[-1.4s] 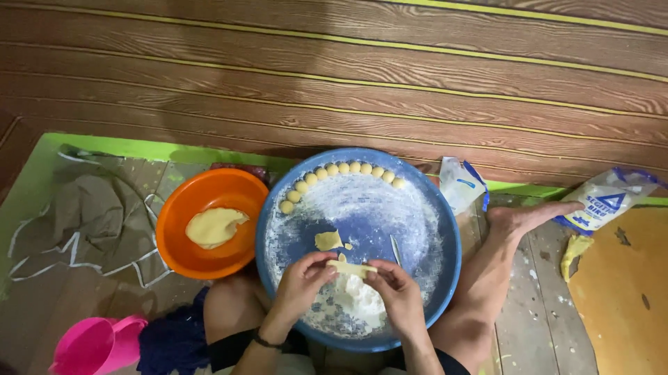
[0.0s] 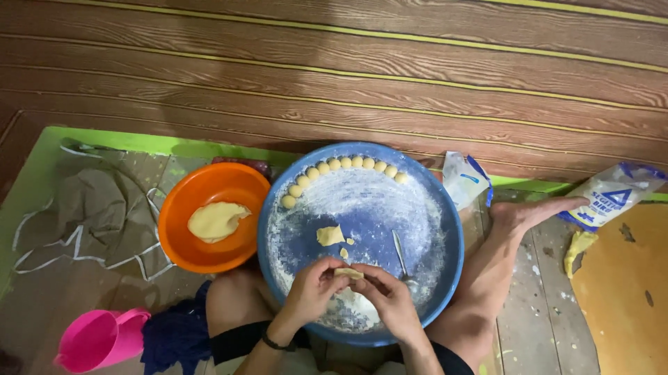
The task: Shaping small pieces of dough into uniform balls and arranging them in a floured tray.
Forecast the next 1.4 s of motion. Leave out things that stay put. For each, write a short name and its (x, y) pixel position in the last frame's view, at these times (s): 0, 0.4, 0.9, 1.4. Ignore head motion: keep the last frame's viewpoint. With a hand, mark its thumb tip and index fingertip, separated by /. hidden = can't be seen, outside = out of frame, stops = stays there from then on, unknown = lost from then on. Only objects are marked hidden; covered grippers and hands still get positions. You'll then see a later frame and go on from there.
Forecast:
small piece of yellow dough: (349, 273) (350, 274) (353, 272) (355, 256)
left hand: (347, 283)/(347, 271) (349, 279)/(348, 270) (338, 275)/(342, 263) (344, 277)/(344, 251)
right hand: (360, 284)/(353, 270) (358, 286)/(359, 267) (370, 278)/(367, 268) (358, 280)/(366, 251)

